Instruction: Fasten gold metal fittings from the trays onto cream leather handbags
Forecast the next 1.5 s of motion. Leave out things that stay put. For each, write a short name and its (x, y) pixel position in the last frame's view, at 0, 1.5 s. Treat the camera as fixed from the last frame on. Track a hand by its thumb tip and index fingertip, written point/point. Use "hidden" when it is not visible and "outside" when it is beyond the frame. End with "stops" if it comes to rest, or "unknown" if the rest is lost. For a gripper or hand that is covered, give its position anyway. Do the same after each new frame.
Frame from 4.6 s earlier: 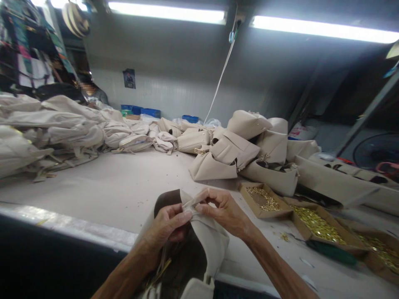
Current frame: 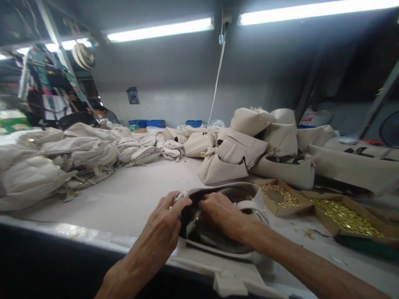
left hand: (174, 220)/(193, 202) (193, 203)/(200, 204)

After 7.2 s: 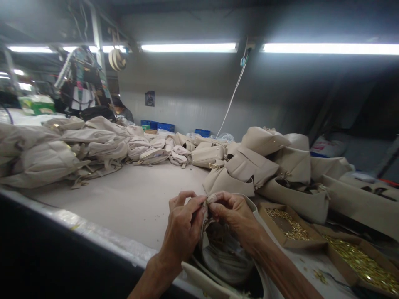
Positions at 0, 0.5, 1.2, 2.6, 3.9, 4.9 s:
cream leather handbag: (228, 253) (227, 258) (225, 259) (227, 257) (222, 268) (203, 272)
left hand: (201, 207)/(208, 199) (200, 211)/(206, 198) (192, 222)/(198, 207) (182, 212)/(188, 207) (192, 218)/(192, 209) (225, 242)/(220, 240)
right hand: (208, 205)/(210, 206) (204, 201)/(207, 205) (208, 203)/(209, 207) (190, 225)/(186, 227) (192, 216)/(199, 220) (226, 213)/(218, 213)

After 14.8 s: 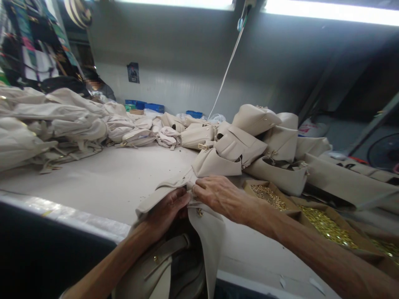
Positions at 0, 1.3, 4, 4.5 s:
cream leather handbag: (176, 248) (168, 255) stops

